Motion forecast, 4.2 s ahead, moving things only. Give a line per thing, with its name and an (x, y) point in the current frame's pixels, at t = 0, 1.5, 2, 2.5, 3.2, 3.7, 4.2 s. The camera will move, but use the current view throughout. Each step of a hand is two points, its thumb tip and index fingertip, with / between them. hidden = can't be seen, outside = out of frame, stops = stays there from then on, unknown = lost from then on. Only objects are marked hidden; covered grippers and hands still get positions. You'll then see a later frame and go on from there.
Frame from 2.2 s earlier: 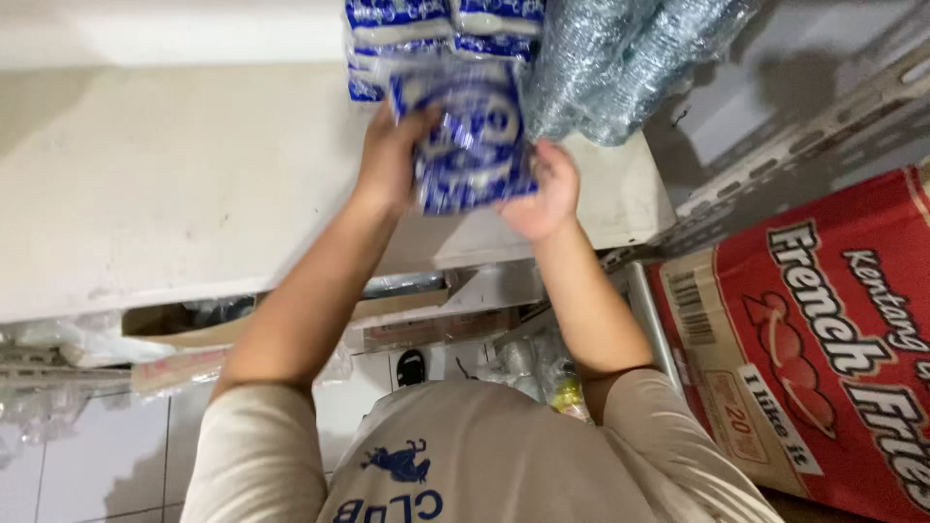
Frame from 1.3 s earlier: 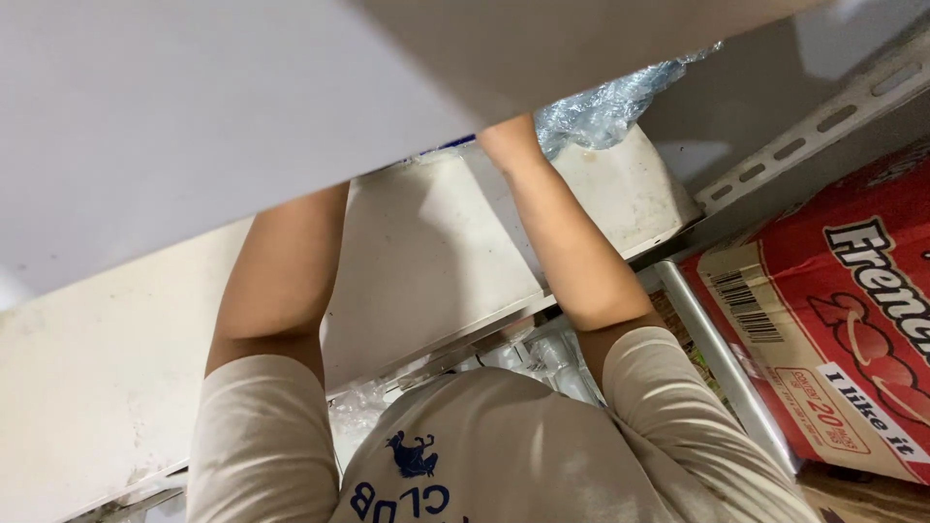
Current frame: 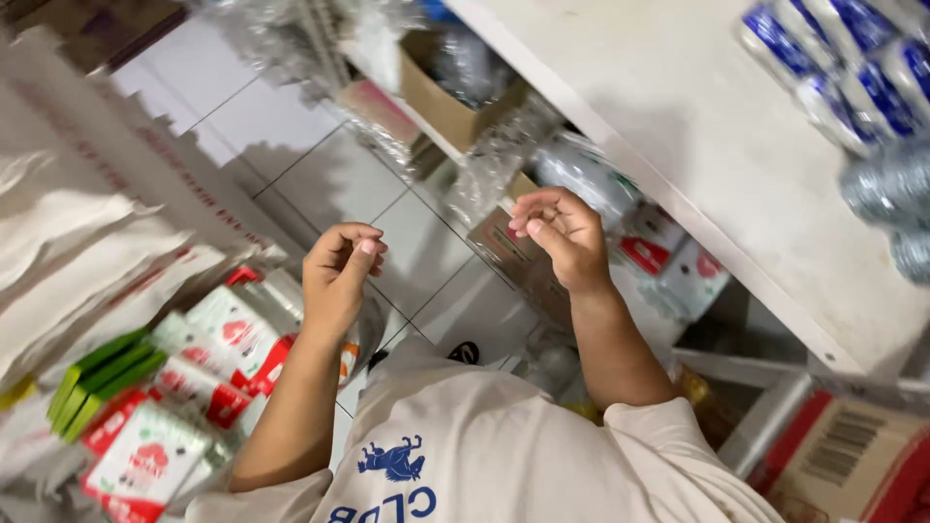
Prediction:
left hand: (370, 240)/(377, 235) outside outside outside unknown
right hand: (533, 223)/(524, 203) outside outside outside unknown

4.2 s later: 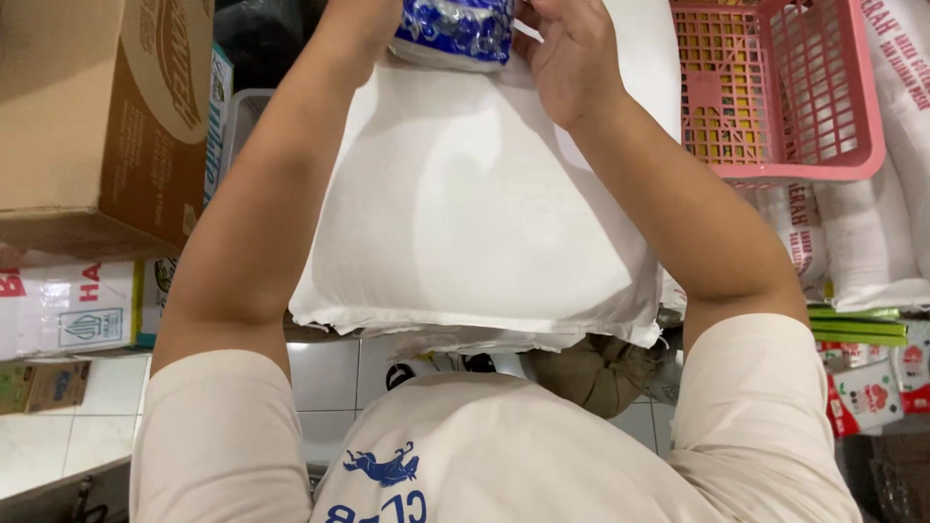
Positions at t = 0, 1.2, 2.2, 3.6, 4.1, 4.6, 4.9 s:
blue Expo plastic spoon pack: (453, 26) (479, 311) (632, 393) (843, 511) outside outside outside
left hand: outside (445, 320)/(436, 235) (630, 371)/(617, 350) (859, 495)/(869, 515) outside outside outside

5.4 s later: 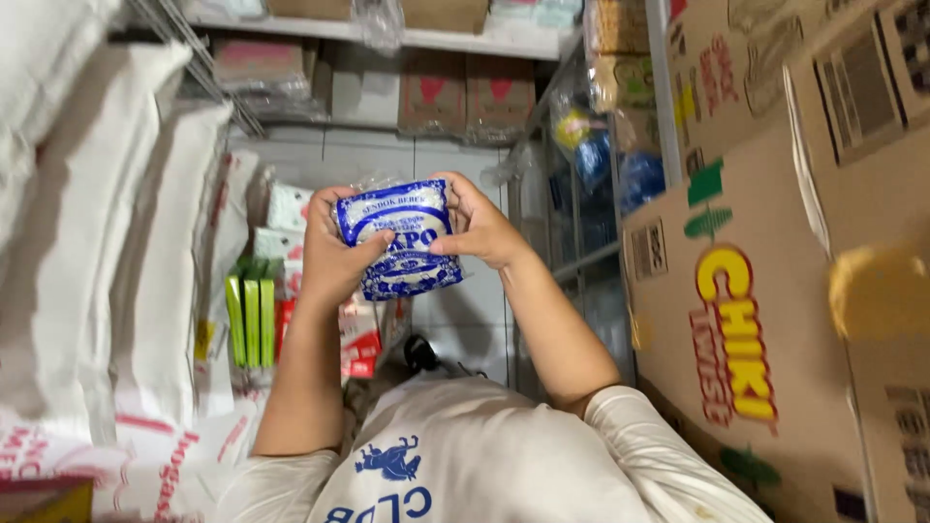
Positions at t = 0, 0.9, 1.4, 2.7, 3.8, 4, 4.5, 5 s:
blue Expo plastic spoon pack: (401, 237) (353, 113) outside outside hidden hidden hidden hidden
left hand: (391, 235)/(354, 194) (343, 121)/(311, 99) outside outside outside outside outside outside
right hand: (432, 248)/(427, 184) (371, 105)/(348, 75) outside outside outside outside outside outside

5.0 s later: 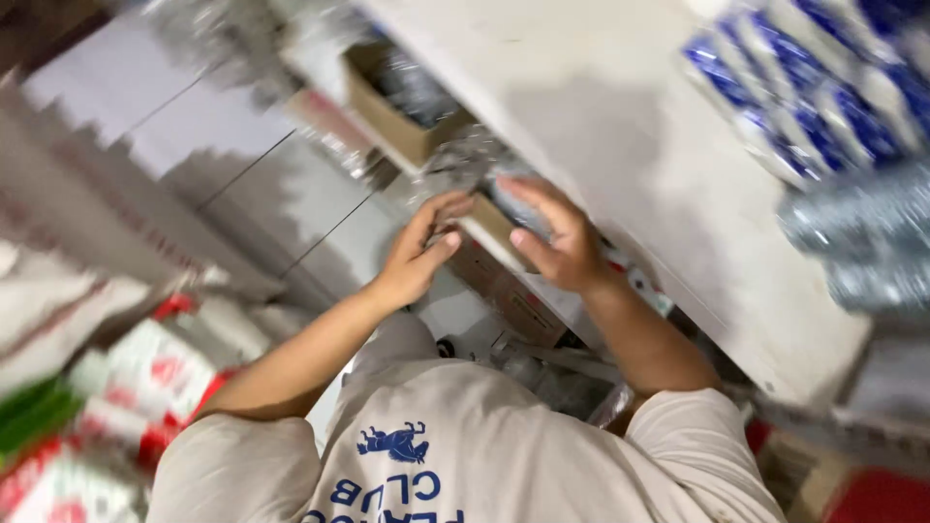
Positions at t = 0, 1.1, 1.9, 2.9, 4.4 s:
white and red Tomat plastic bag pack: (61, 494) (61, 494) (90, 506) outside outside
left hand: (456, 237)/(459, 193) outside outside outside outside
right hand: (518, 232)/(510, 183) outside (105, 483)/(101, 461) outside outside

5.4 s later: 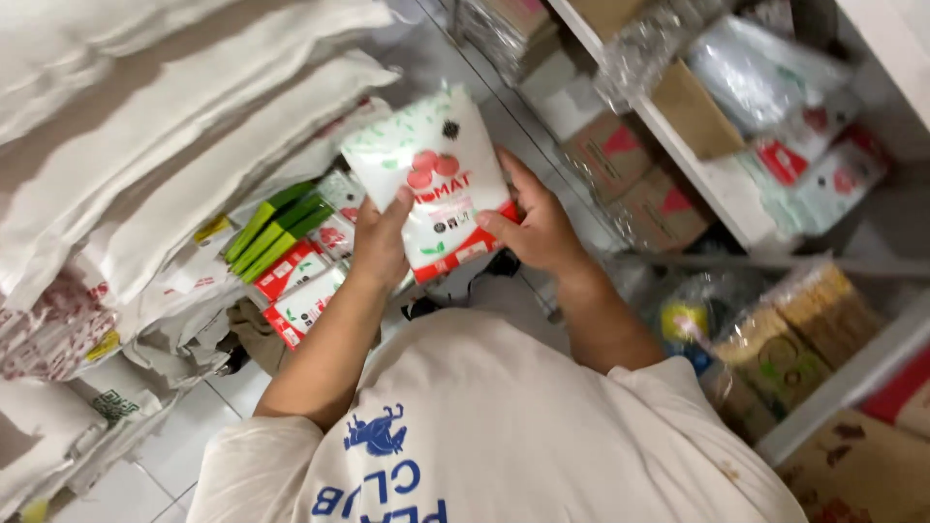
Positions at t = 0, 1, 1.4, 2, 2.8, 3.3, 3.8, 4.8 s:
white and red Tomat plastic bag pack: (433, 185) (856, 97) outside outside outside outside stops
white and red Tomat plastic bag pack: (308, 308) hidden hidden hidden hidden hidden hidden (333, 304)
left hand: (407, 188)/(414, 164) (778, 65)/(776, 52) outside outside outside outside (756, 84)/(767, 70) (292, 309)/(274, 308)
right hand: (481, 219)/(490, 146) outside/(922, 108) outside outside outside outside (865, 117)/(854, 107) (369, 253)/(358, 250)

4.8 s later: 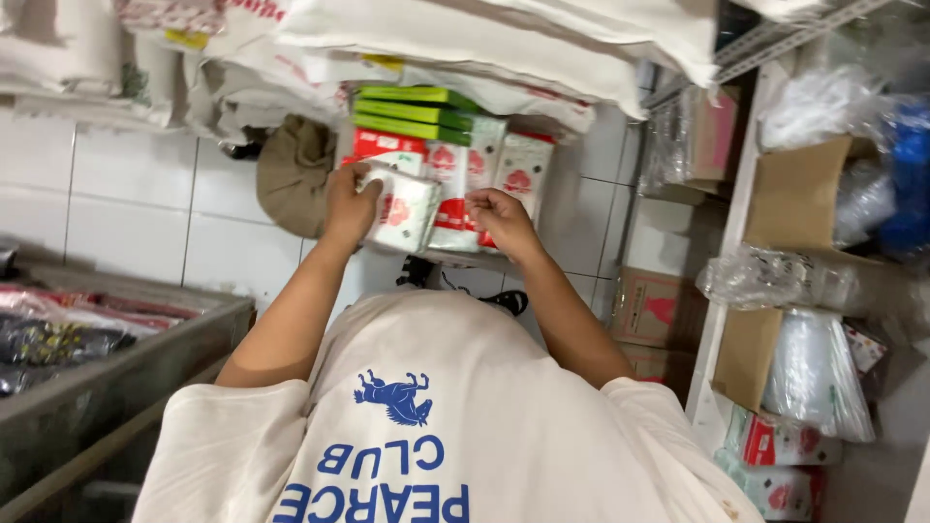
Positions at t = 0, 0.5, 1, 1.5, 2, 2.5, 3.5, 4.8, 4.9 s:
white and red Tomat plastic bag pack: (397, 208) (393, 211) (414, 199) (477, 197) (557, 210) (741, 310) (912, 465) outside outside
left hand: (376, 182)/(365, 167) (354, 208)/(348, 205) (339, 157)/(436, 180) (422, 150)/(498, 154) (527, 161)/(594, 170) (751, 469)/(825, 414) (903, 445)/(909, 421) outside outside
right hand: (474, 209)/(466, 197) (430, 212)/(437, 200) (450, 168)/(443, 142) (408, 238)/(462, 160) (533, 228)/(621, 182) (778, 360)/(759, 272) outside outside outside

